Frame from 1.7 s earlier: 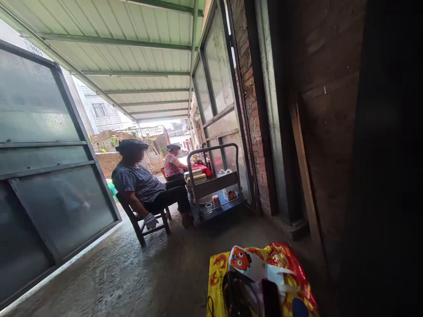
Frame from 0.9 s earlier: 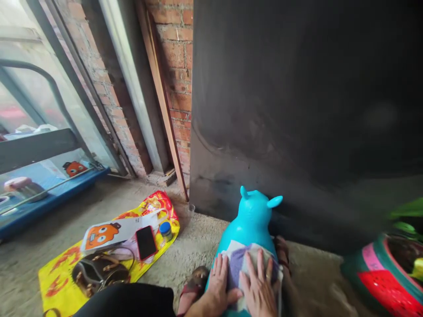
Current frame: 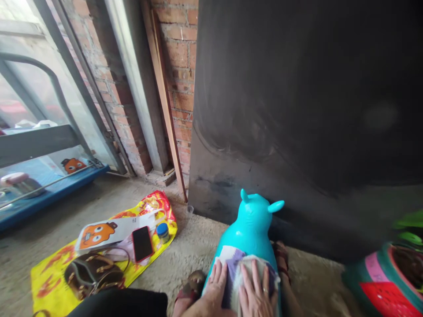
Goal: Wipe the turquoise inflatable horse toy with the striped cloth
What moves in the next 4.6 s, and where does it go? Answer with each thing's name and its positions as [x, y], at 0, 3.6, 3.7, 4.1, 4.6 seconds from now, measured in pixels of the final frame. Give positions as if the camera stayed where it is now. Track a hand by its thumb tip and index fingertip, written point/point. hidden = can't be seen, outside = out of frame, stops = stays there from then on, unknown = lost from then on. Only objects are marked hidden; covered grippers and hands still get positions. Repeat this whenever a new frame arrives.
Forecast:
purple and white striped cloth: [243, 275] [245, 288] [246, 288] [248, 260] [247, 278]
left hand: outside/[222, 264] outside/[220, 280] outside/[221, 278] [255, 298]/[236, 250] [230, 296]/[235, 268]
right hand: [245, 284]/[242, 265] [245, 302]/[264, 297] [245, 295]/[264, 290] [256, 254]/[269, 249] [252, 281]/[270, 278]

